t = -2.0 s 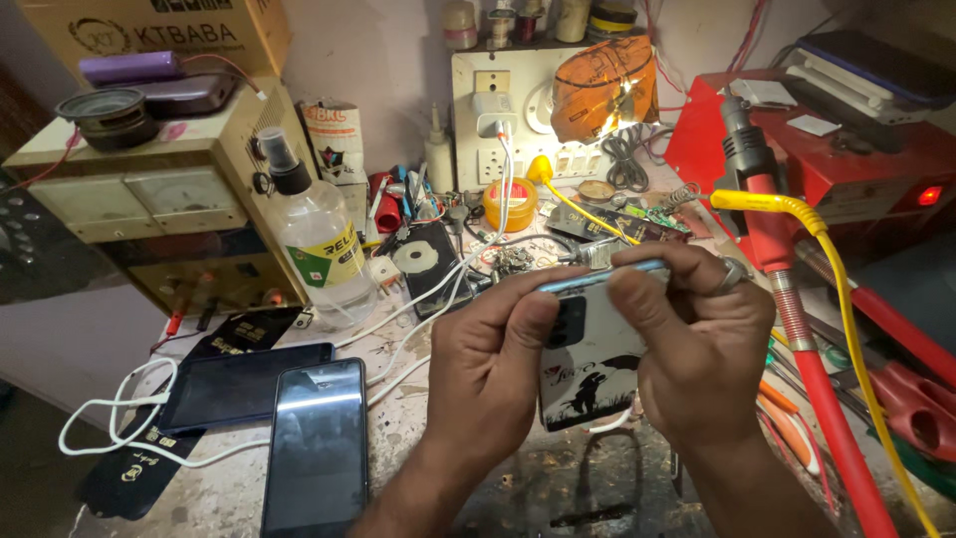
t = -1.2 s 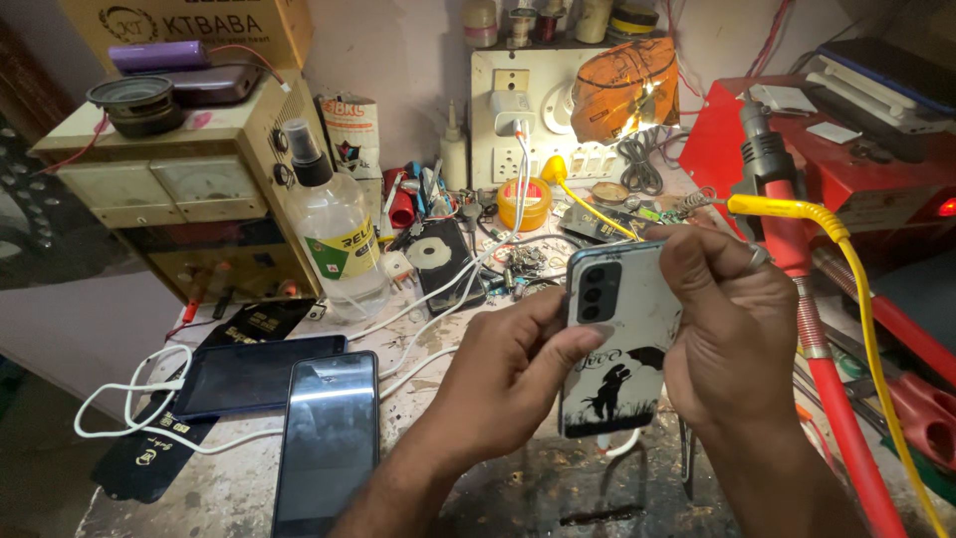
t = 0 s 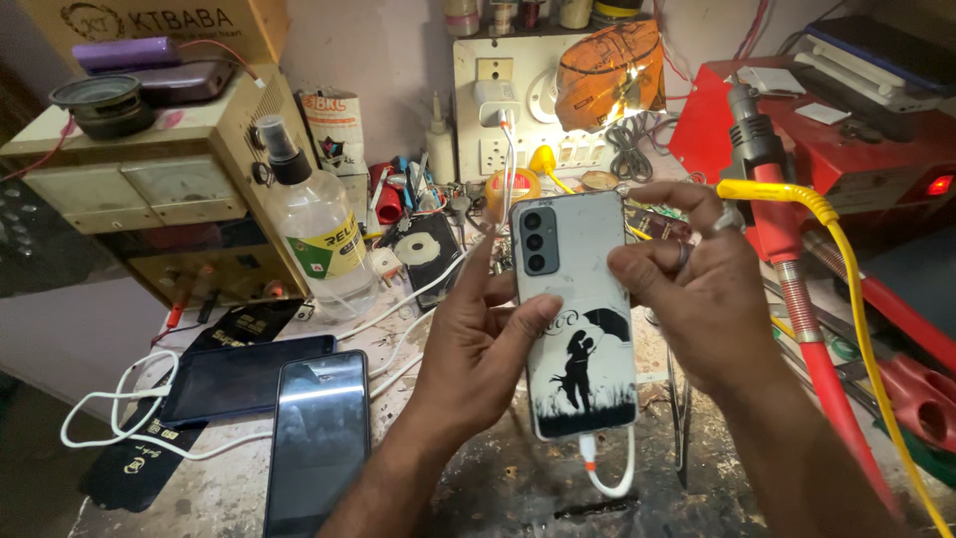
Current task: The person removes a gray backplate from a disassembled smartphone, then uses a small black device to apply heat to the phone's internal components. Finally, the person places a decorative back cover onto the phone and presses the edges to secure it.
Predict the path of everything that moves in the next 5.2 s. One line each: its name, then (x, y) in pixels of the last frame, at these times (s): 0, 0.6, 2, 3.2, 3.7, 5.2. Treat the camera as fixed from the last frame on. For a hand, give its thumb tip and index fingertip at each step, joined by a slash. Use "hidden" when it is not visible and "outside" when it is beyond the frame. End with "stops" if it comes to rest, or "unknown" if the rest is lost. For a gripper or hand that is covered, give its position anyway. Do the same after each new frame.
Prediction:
smartphone with decorative white back cover: (577, 315) (567, 306) (559, 249) (559, 246) (512, 245) (510, 248)
left hand: (556, 306)/(547, 241) (551, 343)/(555, 239) (544, 336)/(524, 216) (558, 339)/(556, 248) (535, 300)/(526, 265) (517, 284)/(508, 242)
right hand: (619, 260)/(628, 218) (608, 291)/(603, 241) (597, 334)/(581, 252) (589, 342)/(576, 254) (560, 347)/(554, 289) (599, 331)/(574, 299)

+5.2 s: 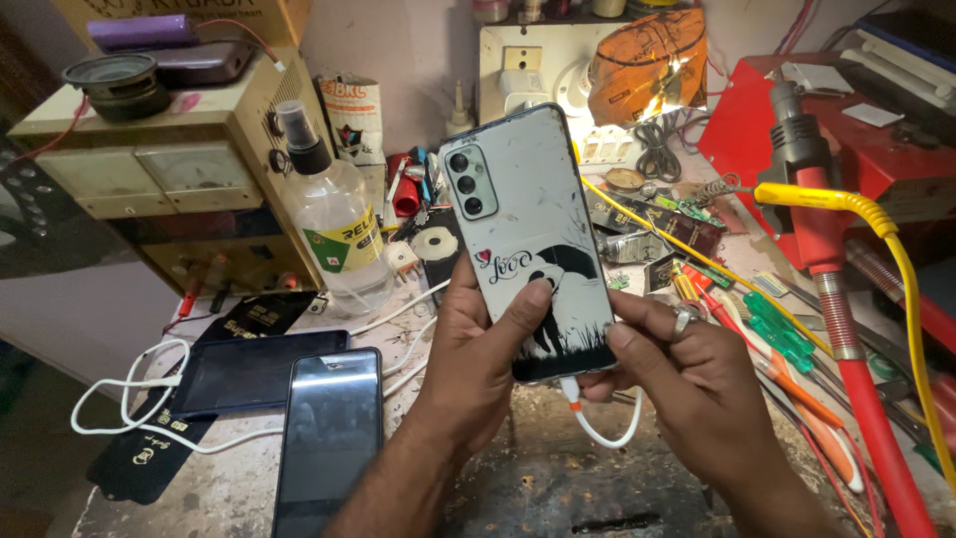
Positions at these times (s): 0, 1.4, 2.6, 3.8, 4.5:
smartphone with decorative white back cover: (530, 247) (483, 295) (489, 294) (494, 290) (511, 293)
left hand: (538, 286)/(529, 240) (523, 308)/(530, 282) (521, 319)/(540, 290) (533, 319)/(525, 272) (558, 320)/(547, 283)
right hand: (620, 336)/(594, 302) (558, 423)/(558, 393) (539, 472)/(537, 399) (602, 411)/(588, 361) (607, 384)/(597, 354)

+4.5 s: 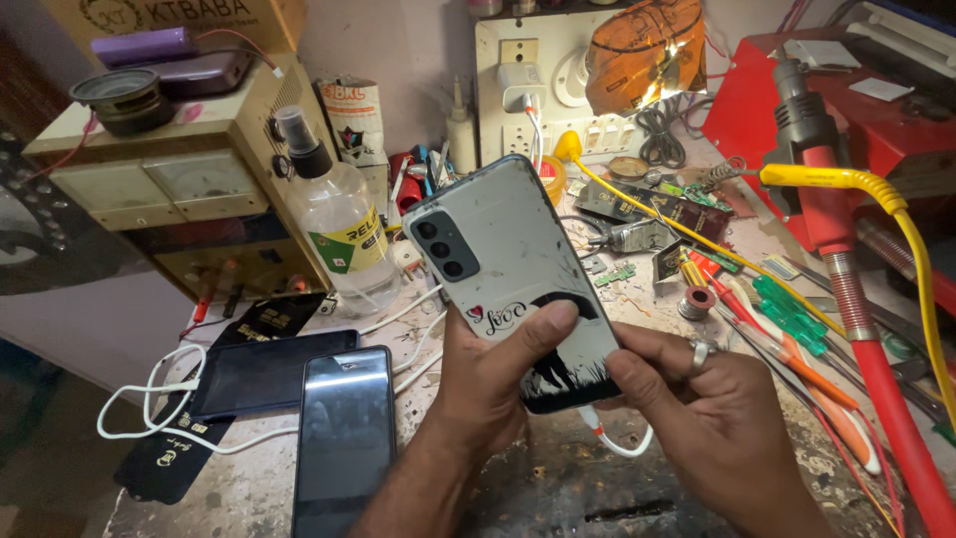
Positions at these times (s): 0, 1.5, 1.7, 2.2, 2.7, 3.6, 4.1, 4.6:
smartphone with decorative white back cover: (517, 287) (571, 310) (576, 317) (598, 338) (620, 352) (635, 362) stops
left hand: (564, 312)/(552, 275) (588, 320)/(595, 299) (586, 333)/(597, 306) (618, 366)/(627, 338) (636, 385)/(646, 344) (660, 396)/(659, 361) (657, 390)/(662, 364) (666, 389)/(666, 361)
right hand: (618, 373)/(606, 344) (634, 344)/(621, 297) (636, 354)/(621, 312) (676, 351)/(661, 297) (711, 308)/(691, 265) (681, 325)/(671, 301) (702, 323)/(679, 299) (683, 332)/(671, 300)

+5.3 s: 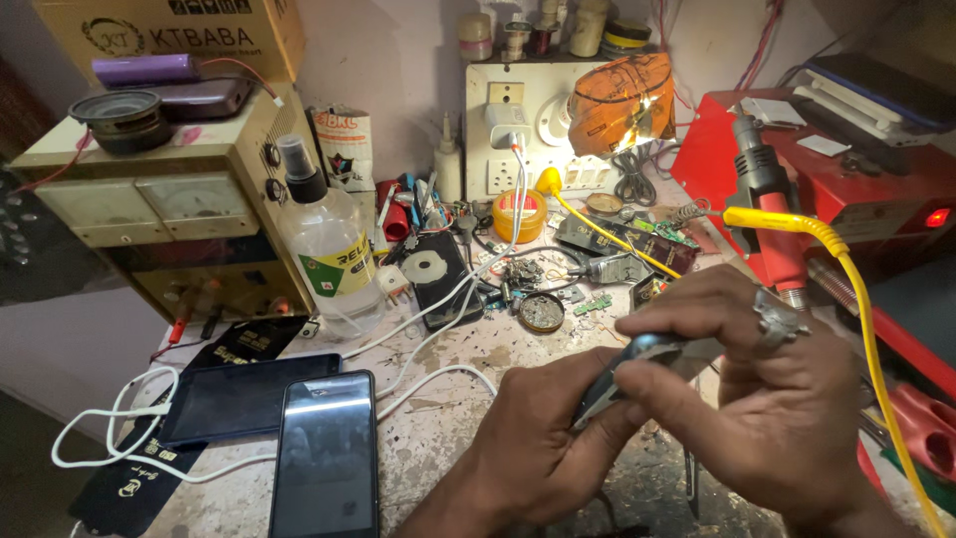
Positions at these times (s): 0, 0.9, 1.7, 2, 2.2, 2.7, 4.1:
smartphone with decorative white back cover: (627, 380) (616, 383) (609, 388) (609, 387) (604, 384) (589, 378) (575, 376)
left hand: (646, 405)/(638, 382) (622, 404)/(623, 389) (615, 404)/(620, 373) (609, 400)/(618, 372) (605, 394)/(612, 370) (586, 377)/(600, 362) (547, 336)/(585, 331)
right hand: (634, 372)/(642, 332) (662, 346)/(641, 321) (657, 361)/(643, 329) (676, 346)/(653, 311) (682, 323)/(661, 306) (669, 309)/(646, 300) (628, 304)/(607, 294)

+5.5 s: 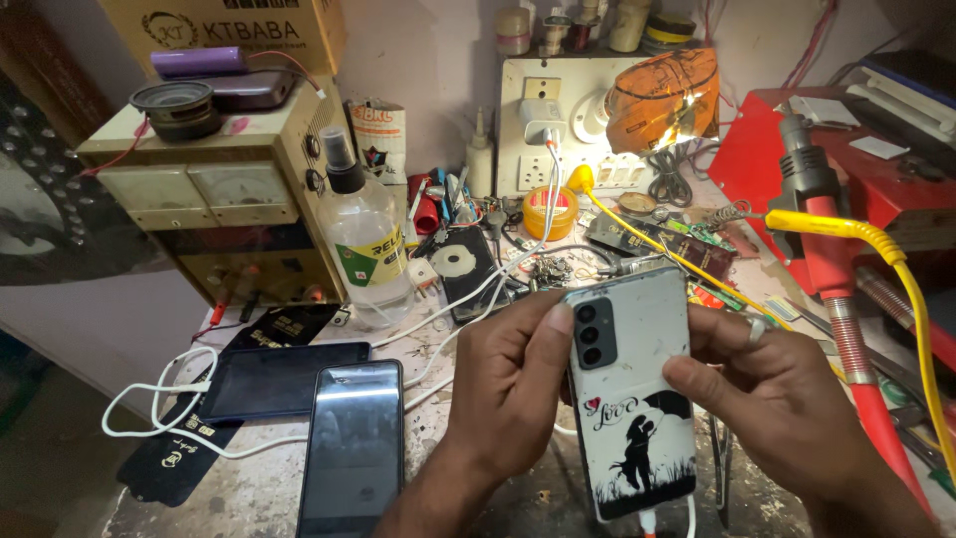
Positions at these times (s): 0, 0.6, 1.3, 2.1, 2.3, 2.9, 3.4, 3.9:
smartphone with decorative white back cover: (633, 392) (645, 388) (672, 409) (679, 396) (687, 387) (670, 386) stops
left hand: (567, 310)/(580, 343) (608, 327)/(627, 345) (653, 381)/(642, 409) (670, 408)/(660, 419) (669, 396)/(646, 421) (652, 396)/(638, 421) (643, 399)/(634, 427) (641, 400)/(627, 426)
right hand: (671, 372)/(642, 319) (684, 363)/(665, 307) (699, 327)/(677, 304) (700, 379)/(687, 339) (732, 348)/(692, 323) (689, 362)/(675, 323) (696, 342)/(662, 319) (688, 354)/(665, 324)

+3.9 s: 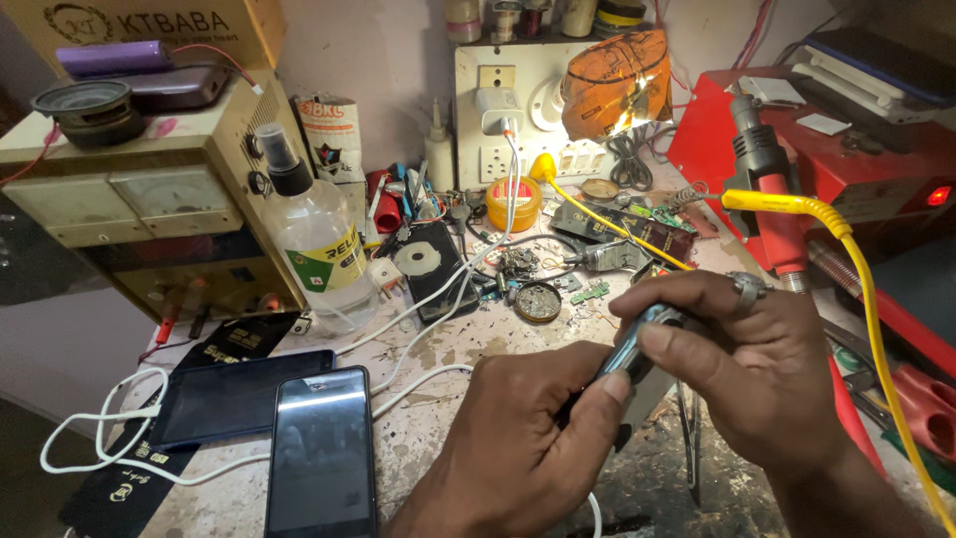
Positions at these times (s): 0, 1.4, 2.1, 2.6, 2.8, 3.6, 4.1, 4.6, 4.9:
smartphone with decorative white back cover: (635, 374) (610, 386) (605, 396) (595, 401) (589, 393) (568, 382) (557, 370) (569, 376) (601, 368)
left hand: (613, 387)/(601, 413) (593, 361)/(594, 379) (580, 349)/(584, 386) (570, 342)/(585, 385) (552, 327)/(570, 376) (525, 311)/(544, 355) (514, 303)/(547, 334) (540, 314)/(560, 256) (574, 377)/(561, 249)
right hand: (656, 337)/(633, 308) (649, 297)/(609, 288) (648, 289)/(612, 276) (661, 286)/(663, 178) (691, 257)/(657, 200) (637, 293)/(622, 258) (609, 330)/(641, 241) (617, 380)/(622, 264) (651, 375)/(645, 253)

